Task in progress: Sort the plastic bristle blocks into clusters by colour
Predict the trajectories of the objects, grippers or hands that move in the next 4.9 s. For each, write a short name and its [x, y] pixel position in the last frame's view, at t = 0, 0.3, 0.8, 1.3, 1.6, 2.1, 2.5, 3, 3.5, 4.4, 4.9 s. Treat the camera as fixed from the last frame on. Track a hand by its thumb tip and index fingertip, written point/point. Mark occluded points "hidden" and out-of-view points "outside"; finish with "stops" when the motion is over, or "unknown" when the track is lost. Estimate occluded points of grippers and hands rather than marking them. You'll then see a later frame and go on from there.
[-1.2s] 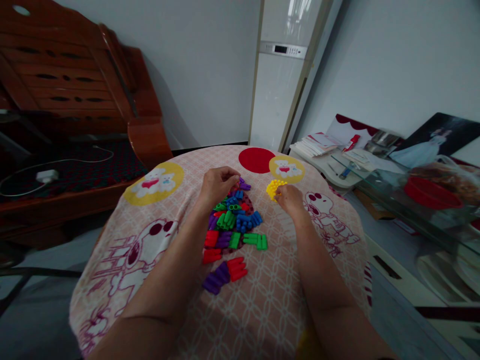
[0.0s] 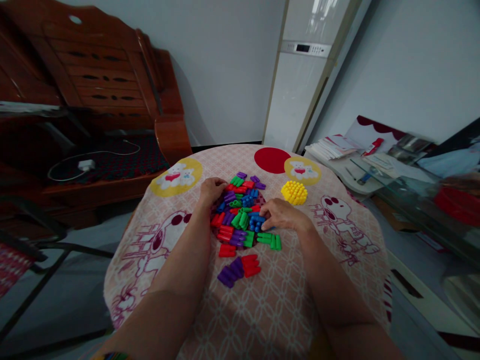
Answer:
blue bristle block: [255, 221] [261, 216] [291, 202] [250, 227] [255, 221] [285, 211] [307, 203] [330, 195] [330, 195] [330, 195] hidden
blue bristle block: [274, 221] [274, 221] [274, 221] [274, 221] [274, 221] [274, 221] [274, 221] [273, 211] [339, 202] [324, 199] [322, 197]
right hand: [264, 226]/[263, 223] [262, 215]/[253, 209] [291, 197]/[288, 196] [253, 234]/[247, 226] [256, 224]/[257, 223] unknown

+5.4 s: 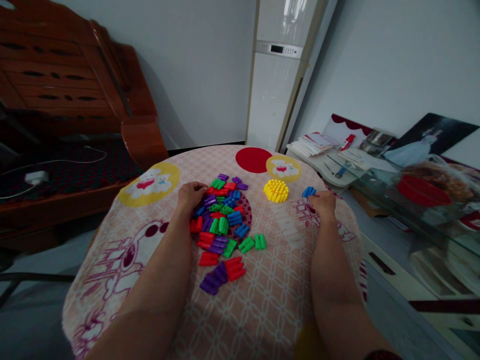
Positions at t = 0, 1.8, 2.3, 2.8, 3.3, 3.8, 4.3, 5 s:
blue bristle block: hidden [232, 199] [232, 199] [232, 199] [243, 195] [255, 191] [324, 194] [316, 197]
left hand: [205, 190]/[205, 188] [231, 181]/[230, 180] [230, 182]/[228, 182] [233, 192]/[237, 189] [238, 203]/[242, 196] [241, 200]/[246, 195] [233, 205]/[237, 201] [234, 198]/[240, 189]

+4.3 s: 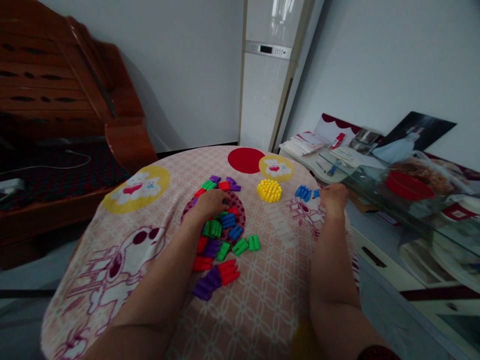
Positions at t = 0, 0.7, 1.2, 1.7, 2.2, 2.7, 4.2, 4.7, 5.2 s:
blue bristle block: hidden [223, 206] [246, 202] [268, 195] [305, 195] hidden hidden hidden hidden
blue bristle block: [228, 220] [228, 220] [228, 220] [228, 220] [228, 220] [227, 223] [301, 193] [298, 195] hidden
left hand: [226, 206]/[230, 203] [226, 200]/[232, 191] [243, 200]/[247, 179] [244, 196]/[249, 180] [226, 196]/[231, 188] [229, 220]/[236, 217] [242, 195]/[244, 192] [229, 190]/[231, 187] [230, 217]/[235, 214]
right hand: [322, 192]/[319, 191] [318, 186]/[316, 187] [247, 198]/[240, 195] [274, 194]/[270, 196] [307, 196]/[305, 196] [297, 184]/[298, 184] [304, 191]/[303, 192] [301, 195]/[302, 193] [290, 182]/[291, 186]

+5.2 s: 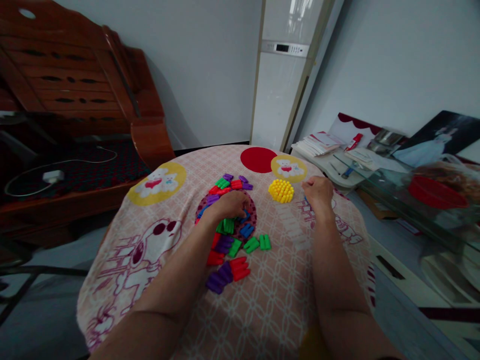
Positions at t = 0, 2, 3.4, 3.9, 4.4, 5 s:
blue bristle block: [247, 231] [247, 231] hidden [321, 203] hidden hidden
left hand: [242, 215]/[247, 212] [222, 187]/[220, 188] [222, 188]/[221, 188] [222, 188]/[221, 188] [214, 187]/[216, 187] [208, 190]/[210, 189]
right hand: [303, 183]/[304, 186] [296, 191]/[295, 196] unknown

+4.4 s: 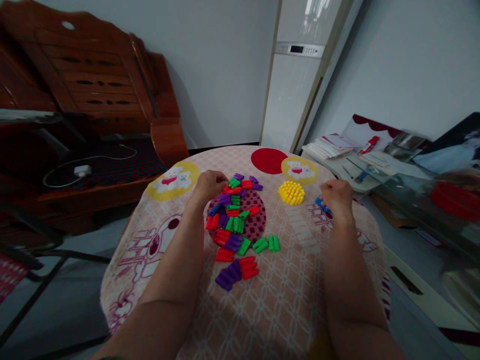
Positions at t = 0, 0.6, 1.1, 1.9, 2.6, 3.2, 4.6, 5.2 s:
blue bristle block: [215, 210] [215, 210] [211, 210] [273, 193] [319, 182] [320, 199] hidden hidden
green bristle block: [235, 200] [235, 200] [235, 200] [235, 200] [235, 200] [235, 200] [235, 198] [283, 216]
left hand: [226, 186]/[228, 186] [220, 188]/[221, 188] [215, 208]/[215, 204] [271, 197]/[271, 188] [258, 180]/[257, 173] [248, 175]/[247, 169] [229, 202]/[236, 198] [277, 216]/[282, 214]

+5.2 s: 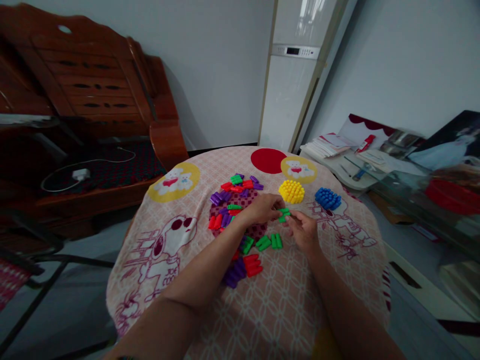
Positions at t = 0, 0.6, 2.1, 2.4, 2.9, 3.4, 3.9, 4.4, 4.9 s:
green bristle block: [284, 214] [298, 210] [296, 211] [296, 212] [297, 213] [302, 213] stops
green bristle block: [236, 180] [236, 181] [291, 214] [292, 214] [292, 211] [298, 217] stops
green bristle block: hidden [246, 213] [246, 213] [246, 213] [246, 213] [246, 213] [251, 207] [255, 202] [281, 212]
left hand: [278, 214]/[283, 212] [236, 190]/[239, 185] [285, 216]/[292, 210] [287, 219]/[290, 207] [285, 215]/[293, 210] [248, 205]/[250, 202] [241, 205]/[252, 199] [255, 204]/[256, 201] [280, 218]/[285, 211]
right hand: [286, 216]/[284, 214] [301, 212]/[300, 210] [301, 212]/[297, 211] [304, 209]/[300, 217] [293, 215]/[294, 212] [299, 212]/[303, 207] [302, 211]/[303, 208] [314, 208]/[307, 211] [313, 209]/[306, 212]

